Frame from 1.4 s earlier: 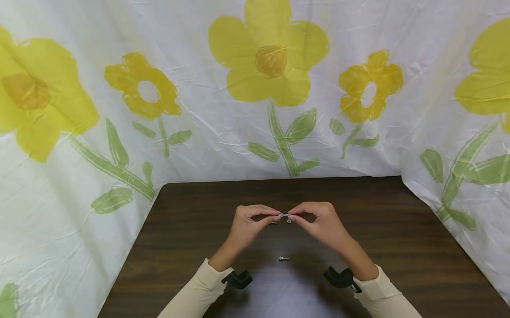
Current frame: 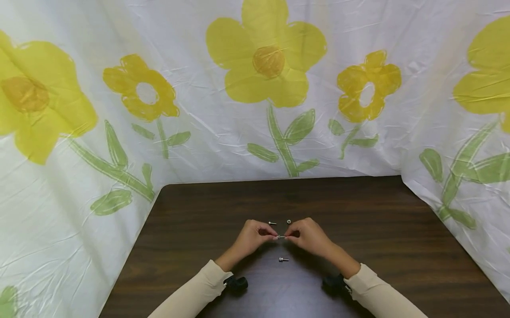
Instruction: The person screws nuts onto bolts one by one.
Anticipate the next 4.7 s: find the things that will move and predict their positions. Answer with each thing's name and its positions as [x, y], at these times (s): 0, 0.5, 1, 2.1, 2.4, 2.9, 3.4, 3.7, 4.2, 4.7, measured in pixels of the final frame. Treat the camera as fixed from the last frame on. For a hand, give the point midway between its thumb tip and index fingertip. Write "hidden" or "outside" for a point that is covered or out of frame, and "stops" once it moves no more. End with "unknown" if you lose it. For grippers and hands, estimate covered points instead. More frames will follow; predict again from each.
left hand: [275, 238] [275, 243] [273, 243] [268, 227] stops
right hand: [282, 239] [282, 245] [281, 244] [288, 226] [287, 222] [284, 222] [284, 223] [284, 223] [286, 217] [287, 215]

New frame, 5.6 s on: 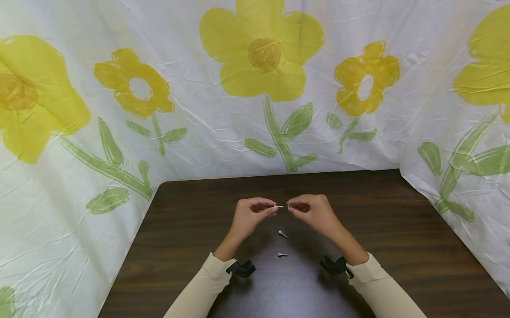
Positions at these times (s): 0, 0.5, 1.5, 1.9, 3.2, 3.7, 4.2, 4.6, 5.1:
right hand: [285, 208] [283, 208] [286, 204] [285, 202] [291, 205] [291, 205] [287, 195] [284, 203] [284, 203]

